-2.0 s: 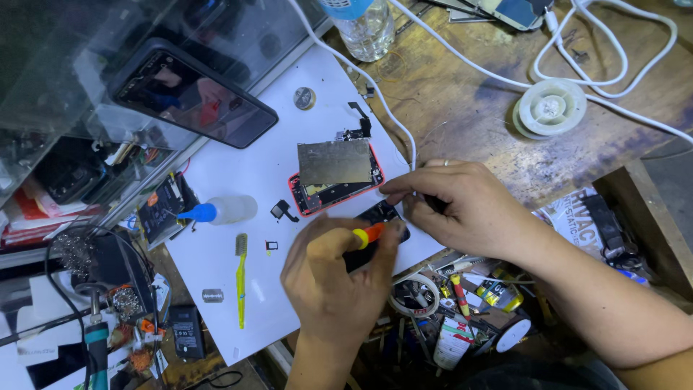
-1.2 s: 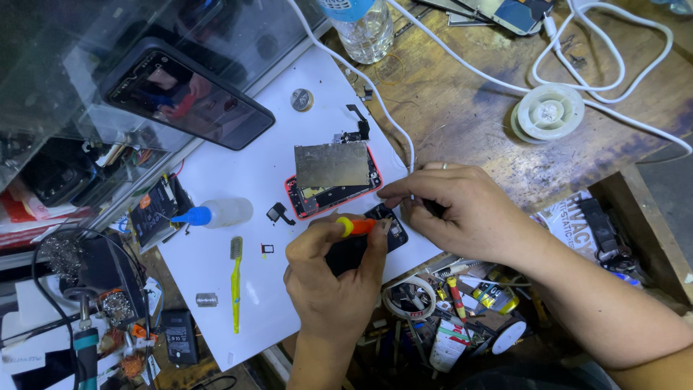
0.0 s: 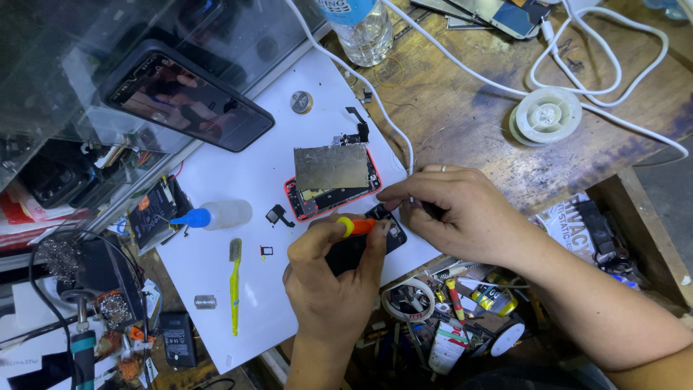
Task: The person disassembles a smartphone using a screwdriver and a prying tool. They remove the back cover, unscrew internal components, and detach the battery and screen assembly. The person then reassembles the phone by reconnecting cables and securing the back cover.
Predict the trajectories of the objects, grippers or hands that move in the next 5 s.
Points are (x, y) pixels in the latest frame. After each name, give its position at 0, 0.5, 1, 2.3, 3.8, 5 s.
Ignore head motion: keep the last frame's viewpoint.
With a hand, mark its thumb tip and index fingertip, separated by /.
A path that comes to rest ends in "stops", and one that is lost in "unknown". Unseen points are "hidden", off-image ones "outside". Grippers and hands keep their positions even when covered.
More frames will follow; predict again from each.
orange and yellow screwdriver: (361, 226) (389, 238) (380, 233) (415, 242) (272, 218) (331, 274)
left hand: (380, 226)/(336, 225) (400, 242)/(371, 240) (400, 231)/(358, 238) (397, 249)/(391, 246) (292, 205)/(288, 202) (355, 253)/(338, 257)
right hand: (411, 213)/(384, 195) (412, 215)/(385, 194) (411, 212)/(386, 192) (411, 208)/(398, 199) (411, 209)/(393, 196) (398, 231)/(379, 216)

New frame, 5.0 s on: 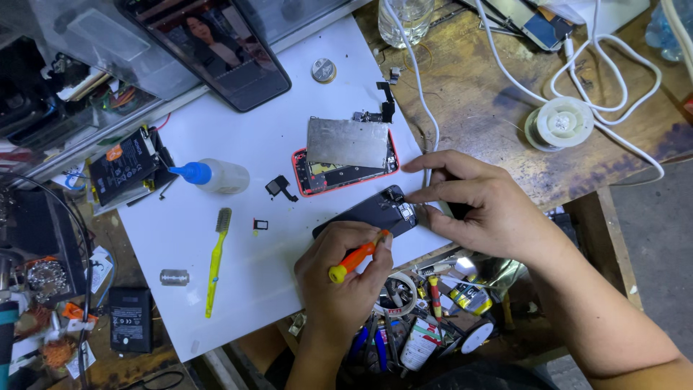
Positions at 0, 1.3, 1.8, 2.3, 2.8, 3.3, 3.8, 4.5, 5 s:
white charging cable: (417, 76) (417, 76) (417, 76) (417, 76) (417, 76) (439, 71) (437, 69) (418, 53) (418, 53)
right hand: (429, 217)/(412, 200) (414, 227)/(415, 202) (413, 208)/(415, 199) (426, 191)/(420, 182) (445, 210)/(432, 194) (426, 216)/(419, 198) (441, 184)/(434, 171) (369, 174)/(360, 162) (405, 178)/(377, 166)

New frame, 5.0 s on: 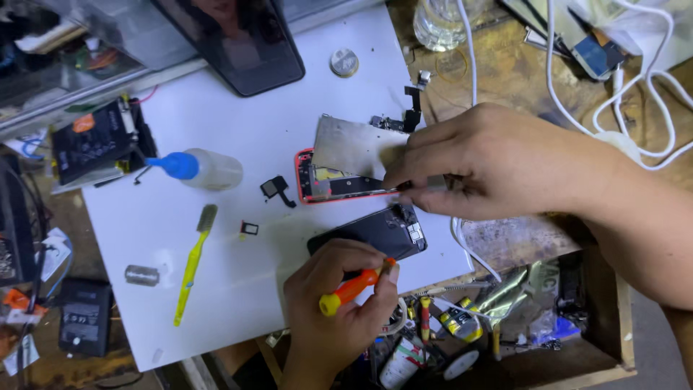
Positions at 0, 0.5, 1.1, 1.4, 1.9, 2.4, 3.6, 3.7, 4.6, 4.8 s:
orange and yellow screwdriver: (356, 285) (363, 289) (360, 291) (360, 291) (361, 289) (356, 279) (351, 275) stops
left hand: (391, 269)/(370, 268) (396, 274)/(385, 262) (396, 273)/(382, 267) (396, 272)/(385, 273) (396, 271)/(381, 270) (390, 264)/(373, 263) (389, 259)/(368, 259) (386, 258)/(368, 259) stops
right hand: (427, 207)/(397, 188) (440, 237)/(396, 213) (437, 237)/(400, 211) (439, 238)/(400, 212) (447, 257)/(396, 218) (442, 231)/(411, 221) (440, 251)/(419, 226) (440, 251)/(421, 228) (431, 253)/(412, 223) (433, 250)/(413, 221)

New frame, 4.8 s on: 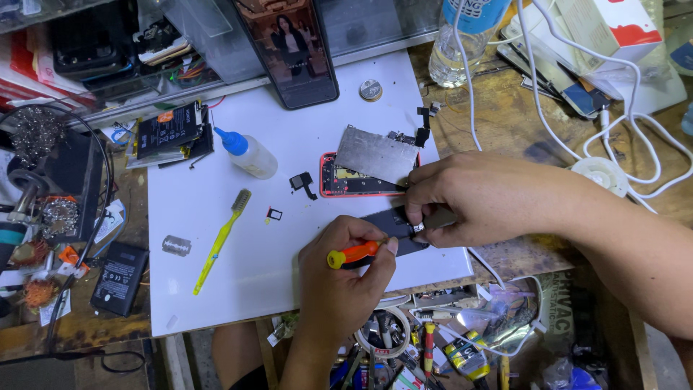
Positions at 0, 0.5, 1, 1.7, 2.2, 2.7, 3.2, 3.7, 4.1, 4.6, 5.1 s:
orange and yellow screwdriver: (358, 252) (357, 252) (363, 270) (372, 278) (376, 288) (387, 276) (397, 266) (379, 274) (379, 275) (378, 274) (369, 275)
left hand: (390, 240)/(372, 240) (390, 241)/(372, 241) (391, 259)/(389, 249) (402, 265)/(394, 260) (398, 281)/(404, 265) (396, 264)/(396, 251) (398, 267)/(395, 257) (396, 268)/(393, 258) (397, 268)/(394, 258) (395, 268)/(391, 260) (391, 266)/(386, 260)
right hand: (433, 242)/(417, 218) (434, 232)/(416, 220) (441, 226)/(410, 211) (432, 224)/(409, 212) (436, 223)/(410, 213) (432, 225)/(411, 212) stops

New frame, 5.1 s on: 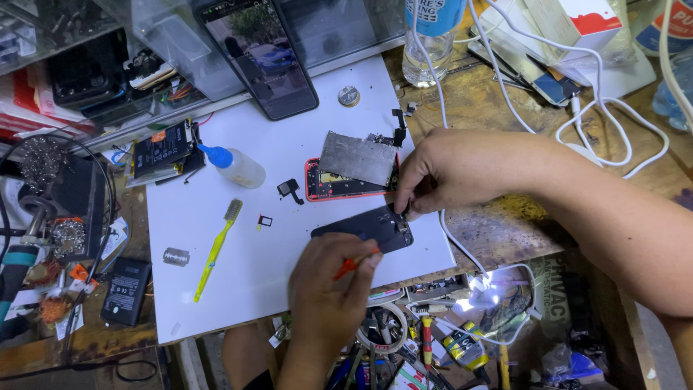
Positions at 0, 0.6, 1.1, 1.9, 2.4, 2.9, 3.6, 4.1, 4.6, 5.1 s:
orange and yellow screwdriver: (352, 264) (348, 262) (349, 263) (376, 247) (393, 244) (394, 247) (388, 255) (352, 254) (352, 251) (337, 250)
black phone screen assembly: (363, 231) (363, 231) (363, 231) (372, 234) (373, 228) (372, 230) (377, 231) (382, 241) stops
small silver metal bracket: (402, 226) (402, 226) (402, 226) (402, 226) (402, 226) (402, 226) (402, 226) (391, 221) (386, 221) (390, 206)
left hand: (373, 254)/(367, 249) (370, 251)/(363, 246) (371, 252)/(364, 245) (406, 251)/(384, 236) (404, 245)/(396, 230) (410, 245)/(398, 238) (401, 252)/(393, 239) (375, 235)/(366, 224) (380, 233)/(372, 225) (359, 232)/(355, 222)
right hand: (411, 217)/(392, 210) (413, 236)/(395, 209) (403, 215)/(390, 210) (402, 216)/(402, 215) (401, 214)/(404, 211) (404, 215)/(402, 215) (411, 213)/(408, 213) (409, 222)/(404, 215) (404, 224)/(394, 217) (411, 214)/(400, 205)

